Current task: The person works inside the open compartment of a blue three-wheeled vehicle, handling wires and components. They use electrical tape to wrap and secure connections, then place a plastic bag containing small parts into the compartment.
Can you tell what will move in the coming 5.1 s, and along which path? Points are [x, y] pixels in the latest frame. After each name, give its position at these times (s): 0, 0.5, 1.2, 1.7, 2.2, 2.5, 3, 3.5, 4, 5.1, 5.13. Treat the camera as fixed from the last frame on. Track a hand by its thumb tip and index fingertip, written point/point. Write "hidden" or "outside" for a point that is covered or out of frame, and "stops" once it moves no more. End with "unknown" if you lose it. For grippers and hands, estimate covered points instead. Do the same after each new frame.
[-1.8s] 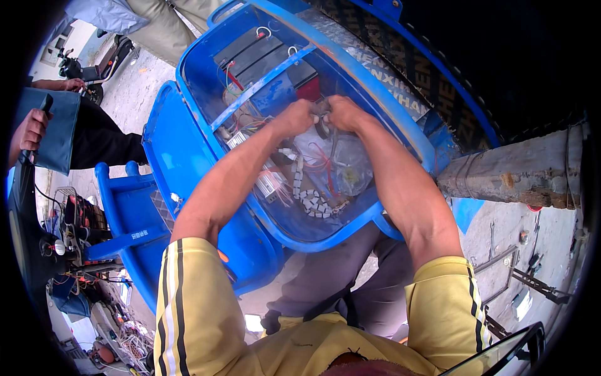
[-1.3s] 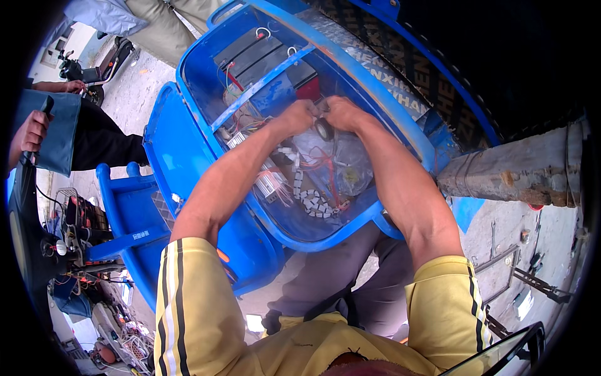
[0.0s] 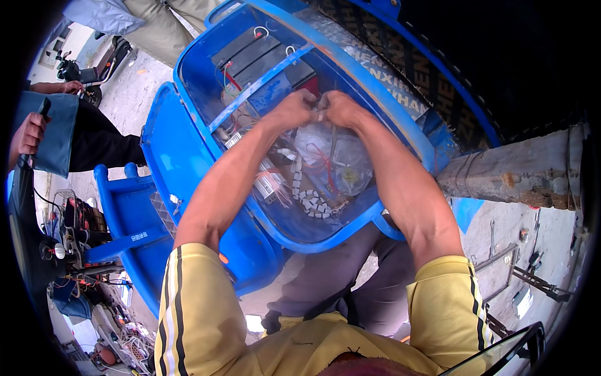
black electrical tape roll: [315, 104] [309, 116] [317, 124] [319, 109] [305, 102] [310, 105] [314, 111] [321, 128] [313, 109] stops
left hand: [316, 118]/[312, 100] [305, 117]/[308, 107] [306, 128]/[314, 111] [310, 120]/[316, 105] [295, 102]/[307, 93] [304, 106]/[305, 92] [310, 115]/[312, 109] [312, 133]/[321, 108] [309, 105]/[318, 95] [310, 114]/[310, 105] [310, 115]/[312, 106]

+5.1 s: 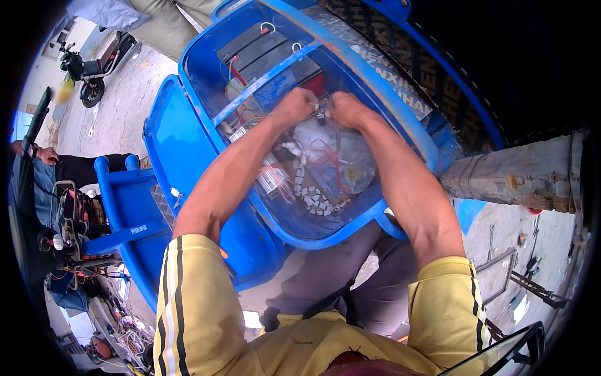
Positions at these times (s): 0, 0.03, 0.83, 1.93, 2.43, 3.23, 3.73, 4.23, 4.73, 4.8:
black electrical tape roll: [317, 106] [318, 107] [327, 119] [317, 105] [323, 125] hidden hidden hidden [318, 100] [319, 100]
left hand: [315, 111]/[316, 103] [315, 112]/[317, 104] [317, 111]/[327, 103] [318, 108]/[317, 102] [318, 131]/[319, 113] [320, 122]/[313, 116] [324, 125]/[317, 125] [332, 105]/[328, 116] [325, 100]/[325, 100] [324, 100]/[325, 100]

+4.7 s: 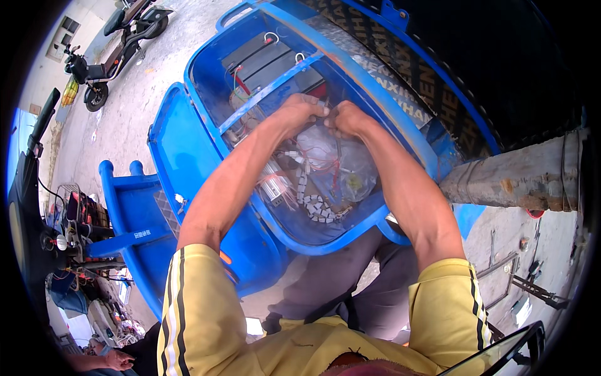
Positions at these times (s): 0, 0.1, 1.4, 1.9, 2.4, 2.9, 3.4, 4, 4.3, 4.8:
black electrical tape roll: [320, 109] [320, 109] [326, 120] [323, 121] [320, 111] [325, 115] [323, 124] [320, 136] [324, 144] [322, 127]
grey cable with red wires: [336, 147] [337, 147] [336, 149] [338, 149] [340, 150] [339, 148] [328, 149] [313, 159] [314, 160] [319, 151]
left hand: [326, 110]/[326, 110] [326, 109]/[327, 109] [328, 126]/[324, 126] [328, 140]/[325, 114] [328, 128]/[318, 106] [327, 120]/[320, 112] [314, 124]/[312, 121] [310, 127]/[308, 126] [315, 145]/[318, 137] [321, 139]/[317, 134]
right hand: [325, 123]/[329, 127] [324, 123]/[328, 126] [335, 124]/[337, 117] [332, 124]/[331, 125] [337, 127]/[336, 127] [335, 126]/[335, 121] [326, 130]/[328, 129] [309, 129]/[315, 125] [320, 136]/[324, 132] [328, 126]/[331, 120]

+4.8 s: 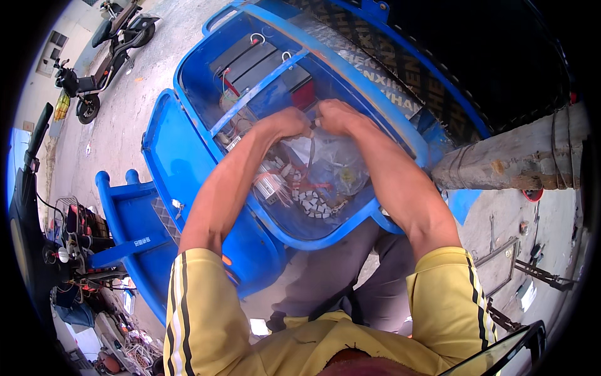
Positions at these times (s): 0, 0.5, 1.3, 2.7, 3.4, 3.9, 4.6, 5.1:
black electrical tape roll: [313, 123] [314, 115] [320, 113] [313, 122] [318, 111] [338, 123] [464, 217] [446, 211]
grey cable with red wires: [312, 148] [317, 145] [323, 140] [318, 147] [318, 144] [317, 141] [330, 147] [332, 159]
left hand: [312, 136]/[308, 131] [315, 131]/[312, 132] [316, 117]/[316, 121] [312, 127]/[305, 131] [313, 125]/[306, 129] [312, 123]/[311, 118] [330, 184]/[321, 180] [330, 184]/[326, 182]
right hand: [319, 122]/[321, 116] [322, 123]/[321, 117] [319, 113]/[322, 114] [320, 131]/[324, 127] [326, 118]/[324, 110] [344, 134]/[338, 115] [469, 200]/[459, 195] [452, 199]/[444, 201]

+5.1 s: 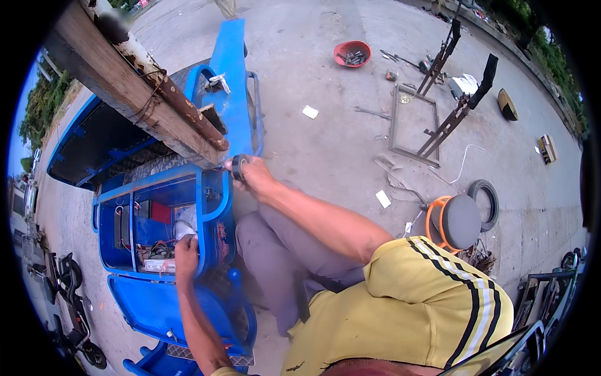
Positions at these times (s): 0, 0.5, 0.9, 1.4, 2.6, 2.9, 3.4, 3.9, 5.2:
black electrical tape roll: [239, 168] [253, 163] [263, 162] [262, 193] [287, 240] [286, 240] [294, 267] hidden hidden
left hand: [195, 236]/[197, 238] [187, 238]/[186, 237] [185, 236]/[183, 235] [186, 236]/[184, 235] [185, 240]/[185, 241] [186, 239]/[185, 241] [185, 241]/[186, 244] [194, 241]/[191, 237] [198, 221]/[197, 222]
right hand: [228, 162]/[231, 167] [242, 156]/[243, 162] [253, 163]/[252, 162] [262, 198]/[254, 191] [287, 238]/[283, 236] [284, 245]/[283, 239] [298, 272]/[294, 266] [247, 284]/[244, 281] [196, 258]/[183, 249]

